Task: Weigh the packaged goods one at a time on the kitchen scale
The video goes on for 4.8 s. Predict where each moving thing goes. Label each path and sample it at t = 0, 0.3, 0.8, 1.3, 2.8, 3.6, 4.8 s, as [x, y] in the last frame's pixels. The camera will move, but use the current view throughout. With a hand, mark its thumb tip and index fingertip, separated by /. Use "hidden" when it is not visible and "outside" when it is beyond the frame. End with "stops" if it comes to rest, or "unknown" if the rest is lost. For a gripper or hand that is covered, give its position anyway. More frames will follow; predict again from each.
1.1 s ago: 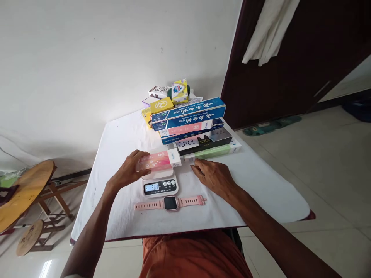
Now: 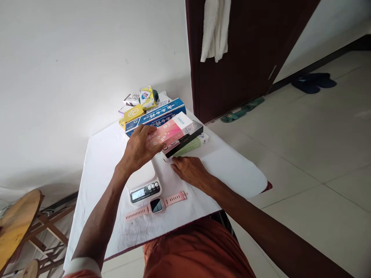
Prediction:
bright pink toothpaste box: [167, 133] [174, 132] [175, 136] [175, 136] [175, 136] [175, 136] [133, 171]
blue toothpaste box: [157, 116] [157, 116] [159, 117] [135, 126] [106, 161] [97, 154] [97, 154]
left hand: [163, 143]/[157, 132] [175, 141]/[168, 130] [152, 126]/[146, 118] [125, 142]/[117, 133] [102, 171]/[97, 161] [117, 138]/[112, 131] [132, 181]/[127, 170]

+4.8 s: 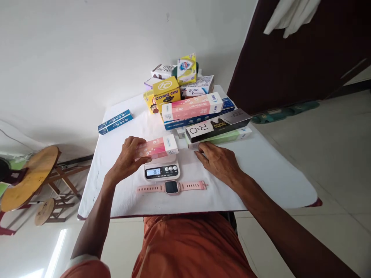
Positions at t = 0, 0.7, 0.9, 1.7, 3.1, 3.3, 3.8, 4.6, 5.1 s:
bright pink toothpaste box: [154, 148] [155, 151] [127, 133] [115, 116] [113, 119] stops
black and silver toothpaste box: [218, 126] [218, 126] [218, 126] [218, 126] [164, 148] [157, 152] [153, 149] [109, 111] [106, 113]
left hand: [151, 158]/[147, 146] [150, 160]/[150, 148] [124, 142]/[120, 131] [118, 123]/[108, 110] [152, 157]/[153, 147] [148, 162]/[148, 151] [143, 156]/[143, 147] [109, 118]/[104, 111] [198, 142]/[198, 131]

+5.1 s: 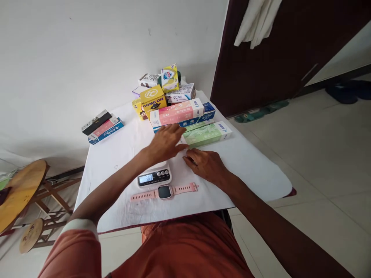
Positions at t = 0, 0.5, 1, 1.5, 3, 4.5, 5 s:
light green toothpaste box: [202, 135] [205, 136] [228, 129] [149, 157] [93, 116] stops
pale pink toothpaste box: [177, 114] [177, 114] [177, 114] [177, 114] [177, 114] [154, 148] [150, 159]
left hand: [186, 146]/[185, 135] [197, 146]/[194, 134] [201, 143]/[206, 125] [142, 168]/[143, 155] [101, 125]/[89, 116] [150, 156]/[149, 141] [150, 168]/[146, 149]

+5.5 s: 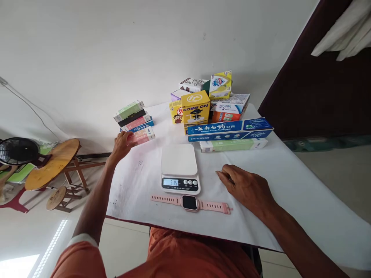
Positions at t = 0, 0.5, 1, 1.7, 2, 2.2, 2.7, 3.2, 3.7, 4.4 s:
blue toothpaste box: [229, 130] [229, 130] [229, 130] [233, 127] [209, 138] [179, 156] [177, 158] [135, 130] stops
light green toothpaste box: [232, 144] [232, 144] [232, 144] [232, 144] [232, 144] [232, 144] [232, 144] [232, 144] [232, 144] [239, 139]
left hand: [136, 143]/[133, 135] [136, 136]/[136, 132] [144, 130]/[142, 127] [221, 134]/[219, 123] [194, 146]/[194, 133] [173, 163]/[172, 150] [171, 168]/[171, 151] [132, 137]/[131, 128] [137, 131]/[135, 123] [222, 147]/[223, 136]

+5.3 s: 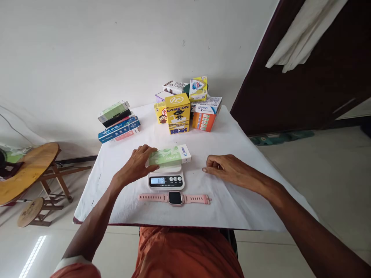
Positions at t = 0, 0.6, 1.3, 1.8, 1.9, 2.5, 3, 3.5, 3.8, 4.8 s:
light green toothpaste box: [167, 156] [152, 149] [119, 121] stops
yellow COME ON box: [178, 114] [178, 114] [178, 114] [179, 111] [179, 112] [173, 110] [161, 142] [160, 141] [159, 144] [109, 142]
left hand: [157, 167]/[159, 152] [145, 159]/[143, 146] [117, 129]/[116, 120] [182, 114]/[173, 92] [183, 114]/[174, 92] [171, 116]/[164, 96] [157, 151]/[154, 120] [153, 151]/[140, 111] [158, 155]/[148, 127] [109, 139]/[71, 128]
right hand: [203, 166]/[211, 172] [195, 153]/[199, 156] stops

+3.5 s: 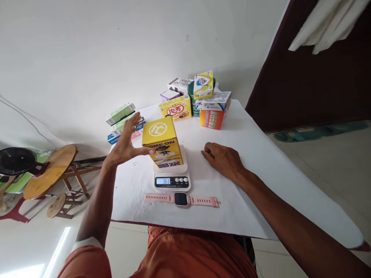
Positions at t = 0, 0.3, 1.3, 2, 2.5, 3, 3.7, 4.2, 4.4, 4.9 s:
yellow COME ON box: [162, 142] [160, 145] [115, 143] stops
yellow and white soap box: [203, 84] [203, 84] [203, 84] [205, 77] [171, 140] [164, 156] [118, 114] [115, 119] stops
left hand: [155, 152]/[142, 113] [160, 156]/[151, 129] [115, 141]/[82, 132] [214, 83]/[202, 77] [173, 148]/[169, 131] [171, 166]/[163, 146] [124, 118]/[120, 112] [121, 126]/[117, 119] [132, 117]/[128, 108] [210, 108]/[212, 86]

